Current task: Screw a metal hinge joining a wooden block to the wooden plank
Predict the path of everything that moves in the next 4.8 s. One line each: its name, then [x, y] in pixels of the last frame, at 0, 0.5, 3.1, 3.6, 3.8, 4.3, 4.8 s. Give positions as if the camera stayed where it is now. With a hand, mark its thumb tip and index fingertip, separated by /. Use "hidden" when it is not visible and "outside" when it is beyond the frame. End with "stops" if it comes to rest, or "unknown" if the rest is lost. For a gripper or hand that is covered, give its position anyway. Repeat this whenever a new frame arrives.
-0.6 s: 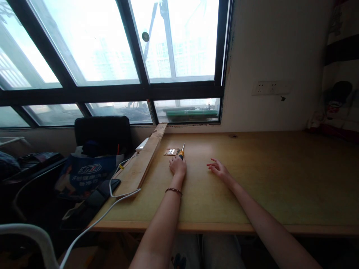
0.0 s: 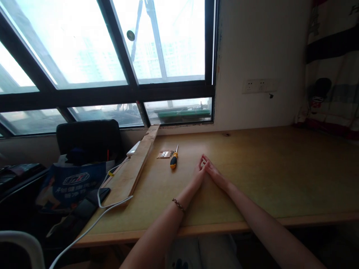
left hand: [209, 163]/[207, 156] [214, 168]/[212, 158] [213, 166]/[215, 165] stops
right hand: [206, 165]/[203, 155] [204, 170]/[201, 158] [201, 173]/[197, 163] [202, 174]/[200, 160] stops

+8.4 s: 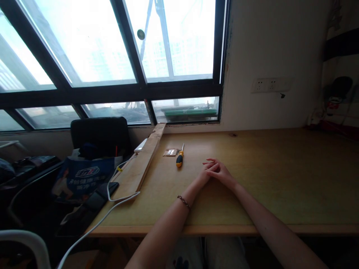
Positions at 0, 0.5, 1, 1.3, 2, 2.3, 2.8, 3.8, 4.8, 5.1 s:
yellow and black screwdriver: [180, 158] [180, 158] [180, 158] [180, 158] [180, 158] [180, 158] [180, 158] hidden [245, 155] [245, 158]
right hand: [208, 173]/[208, 160] [208, 173]/[208, 159] [208, 173]/[208, 159] [208, 173]/[208, 159] [208, 173]/[208, 159] [208, 172]/[208, 159] [208, 171]/[212, 156] [212, 164]/[212, 161] [242, 159]/[245, 159] [245, 161]/[247, 161]

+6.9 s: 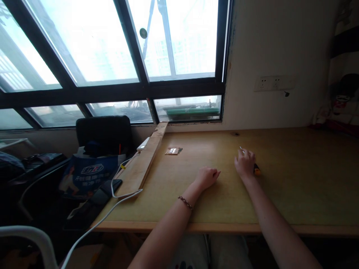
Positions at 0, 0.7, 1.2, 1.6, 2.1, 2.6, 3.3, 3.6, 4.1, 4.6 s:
left hand: [220, 172]/[215, 178] [196, 154]/[194, 155] [188, 152]/[181, 149] [188, 153]/[184, 150] [189, 153]/[185, 150] [190, 153]/[187, 150] [192, 154]/[191, 151] [192, 155]/[191, 156] [190, 156]/[191, 156] [185, 155]/[188, 151]
right hand: [238, 158]/[238, 152] [221, 163]/[220, 159] [221, 163]/[220, 161] stops

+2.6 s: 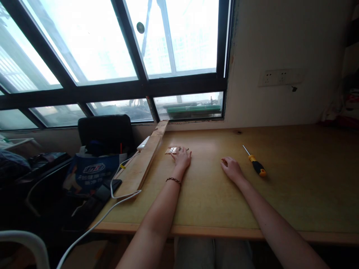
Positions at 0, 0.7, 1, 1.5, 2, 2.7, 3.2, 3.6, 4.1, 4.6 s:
small bunch of metal screws: hidden hidden [193, 155] [193, 155] [191, 155] [193, 156] [194, 155] [194, 152] [220, 160] [222, 160]
left hand: [191, 152]/[188, 149] [193, 153]/[192, 150] [192, 154]/[192, 155] [190, 155]/[192, 155] [185, 154]/[188, 150] [192, 158]/[193, 157] [194, 156]/[191, 156] [194, 152]/[193, 154] [223, 161]/[221, 163] [223, 162]/[223, 163]

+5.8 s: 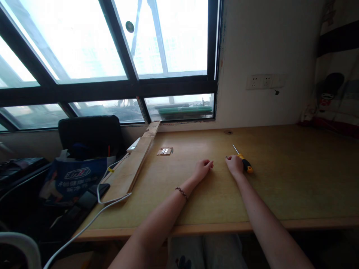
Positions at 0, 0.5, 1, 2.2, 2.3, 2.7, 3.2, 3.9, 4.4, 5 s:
small metal screw: [172, 149] [172, 149] [172, 149] [172, 149] [172, 149] [173, 150] [176, 152] [179, 155] [183, 154] [211, 156]
left hand: [213, 161]/[213, 168] [213, 162]/[213, 168] [213, 162]/[213, 168] [181, 154]/[176, 151] [181, 154]/[176, 151] [181, 154]/[176, 151] [182, 154]/[178, 150] [180, 154]/[179, 156] [184, 155]/[182, 156] [211, 159]/[211, 159]
right hand: [227, 158]/[227, 160] [228, 158]/[228, 159] [227, 157]/[227, 159] [224, 156]/[225, 152] [224, 156]/[225, 152] [224, 157]/[224, 152] [224, 157]/[224, 153] [224, 157]/[224, 152] [216, 158]/[214, 154] [211, 158]/[212, 156]

